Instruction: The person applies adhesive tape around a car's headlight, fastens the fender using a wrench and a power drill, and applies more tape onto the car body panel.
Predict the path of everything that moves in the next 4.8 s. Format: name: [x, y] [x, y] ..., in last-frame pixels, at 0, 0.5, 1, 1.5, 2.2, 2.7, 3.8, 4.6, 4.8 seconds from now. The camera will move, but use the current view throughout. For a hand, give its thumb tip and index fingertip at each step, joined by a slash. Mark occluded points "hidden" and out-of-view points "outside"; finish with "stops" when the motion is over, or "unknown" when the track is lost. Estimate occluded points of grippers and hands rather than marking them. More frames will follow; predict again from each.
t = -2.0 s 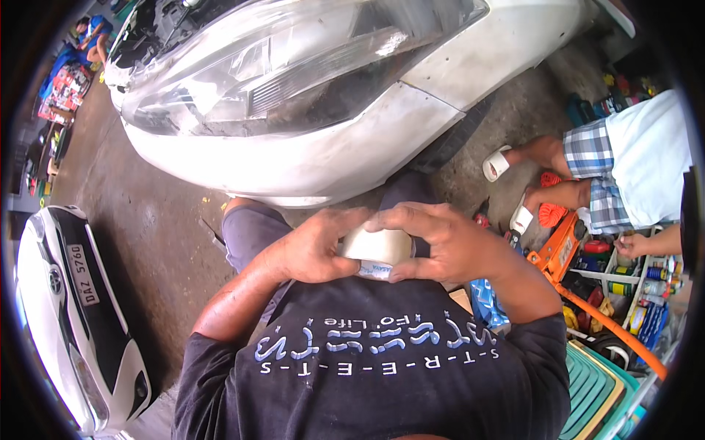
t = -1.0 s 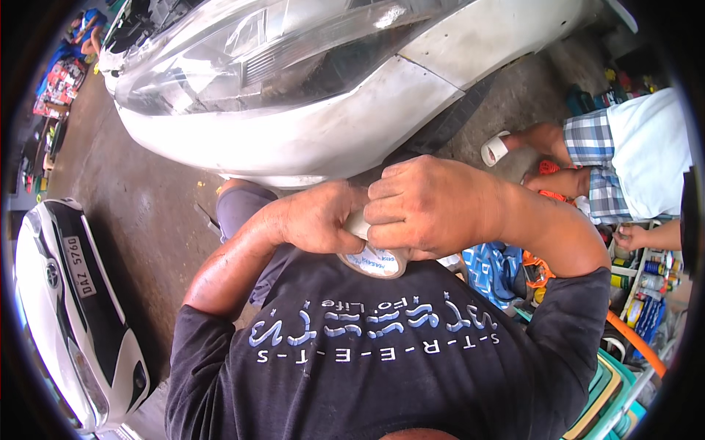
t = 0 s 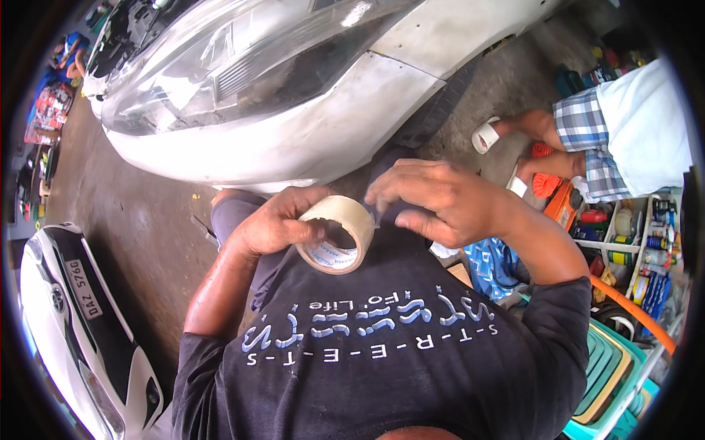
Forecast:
roll of clear adhesive tape: [335, 234] [325, 230] [293, 207] [285, 199] [164, 333] [147, 346] [185, 200] [555, 63] [511, 84]
left hand: [322, 230]/[347, 207] [311, 222]/[341, 198] [273, 209]/[288, 173] [256, 198]/[276, 162] [107, 381]/[45, 228] [99, 367]/[42, 206] [107, 263]/[81, 116] outside [437, 127]/[433, 54]
right hand: [403, 223]/[391, 205] [371, 206]/[371, 200] [433, 196]/[441, 188] [443, 170]/[465, 166] [611, 332]/[615, 327] [605, 343]/[607, 340] [419, 220]/[433, 193] [549, 32]/outside [511, 41]/[498, 10]

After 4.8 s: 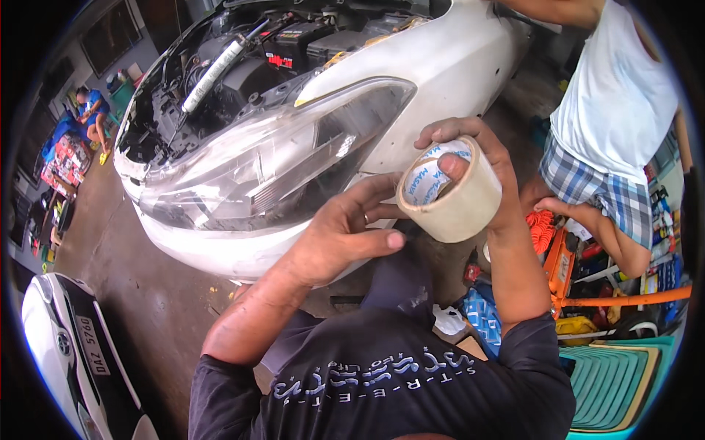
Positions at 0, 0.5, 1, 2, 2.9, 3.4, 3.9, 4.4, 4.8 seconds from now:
roll of clear adhesive tape: [449, 190] [437, 202] [444, 186] [551, 279] [448, 167] [439, 170] [432, 148] [432, 162] [415, 170]
left hand: [404, 233]/[402, 176] [396, 240]/[384, 223] [411, 217]/[409, 215] [299, 346]/[302, 332] [392, 204]/[394, 162] [384, 197]/[374, 197] [384, 211]/[382, 204] [387, 230]/[377, 232] [377, 239]/[369, 244]
right hand: [444, 160]/[437, 136] [426, 176]/[418, 158] [433, 160]/[425, 143] [598, 263]/[624, 207] [453, 132]/[463, 114] [445, 139]/[451, 119] [439, 125]/[452, 85] [440, 141]/[461, 110] [424, 141]/[400, 132]

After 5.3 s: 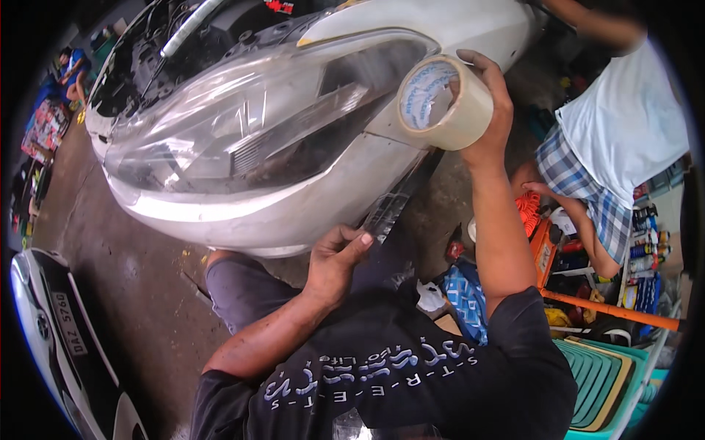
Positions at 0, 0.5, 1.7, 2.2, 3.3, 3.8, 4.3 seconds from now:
roll of clear adhesive tape: [444, 102] [353, 166] [338, 168] [332, 93] [276, 63] [270, 47] [283, 40]
left hand: [365, 232]/[358, 242] [346, 221]/[346, 230] [380, 234]/[381, 223] [383, 235]/[387, 223] [400, 212]/[420, 196] [399, 176]/[421, 156] [395, 146]/[416, 129]
right hand: [447, 77]/[462, 52] [354, 155]/[346, 126] [379, 145]/[352, 109] [353, 57]/[339, 30] outside [254, 1]/outside outside

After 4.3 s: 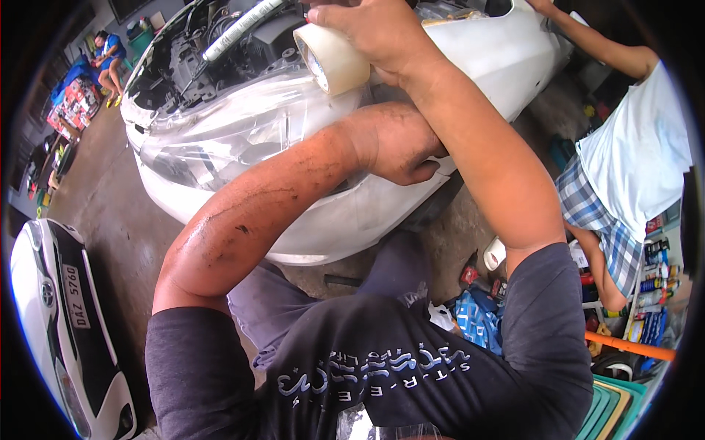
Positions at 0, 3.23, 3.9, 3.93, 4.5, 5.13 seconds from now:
roll of clear adhesive tape: [332, 58] [237, 43] [271, 31] [274, 33] [255, 27] [261, 26]
left hand: [425, 168]/[446, 153] [251, 60]/[234, 46] [281, 46]/[255, 7] [282, 46]/[255, 8] [270, 45]/[237, 11] [269, 44]/[247, 11]
right hand: [309, 13]/[301, 1] [470, 186]/[471, 166] [425, 324]/[432, 314] [422, 330]/[425, 320] [432, 323]/[433, 318] [425, 312]/[426, 312]

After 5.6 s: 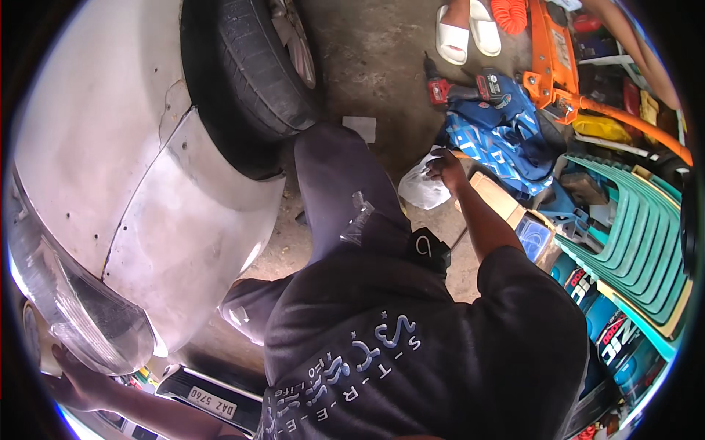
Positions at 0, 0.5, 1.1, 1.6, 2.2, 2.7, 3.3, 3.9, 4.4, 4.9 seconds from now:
right hand: [434, 162]/[433, 156] [434, 167]/[434, 163] [385, 188]/[383, 183] [372, 182]/[375, 184] [352, 112]/[349, 111] unknown

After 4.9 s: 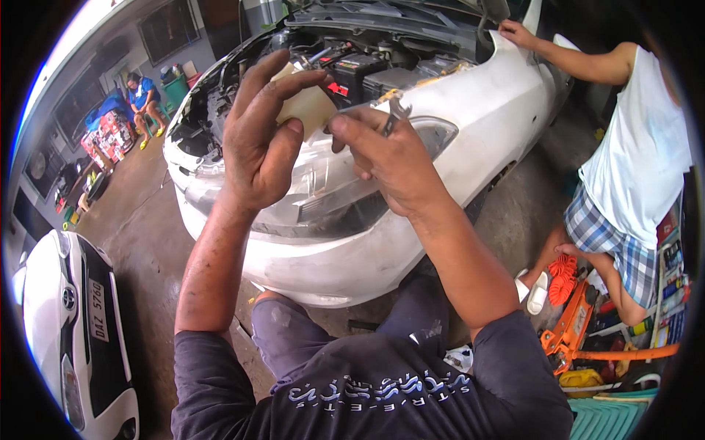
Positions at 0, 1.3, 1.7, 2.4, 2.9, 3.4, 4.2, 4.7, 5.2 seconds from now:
roll of clear adhesive tape: [302, 104] [394, 71] [448, 137] hidden hidden hidden [401, 104] [389, 92] [410, 89]
small silver wrench: [392, 118] [510, 205] [454, 278] [425, 271] [421, 267] [417, 263] [429, 244] [438, 213] [436, 204]
left hand: [293, 123]/[314, 66] [395, 10]/[400, 5] [446, 106]/[473, 98] unknown
right hand: [340, 118]/[332, 129] [475, 204]/[474, 210] [434, 272]/[434, 277] [406, 265]/[405, 271] [400, 263]/[402, 274] [396, 263]/[408, 272] [413, 240]/[400, 250] [418, 211]/[405, 221] [416, 201]/[405, 214]

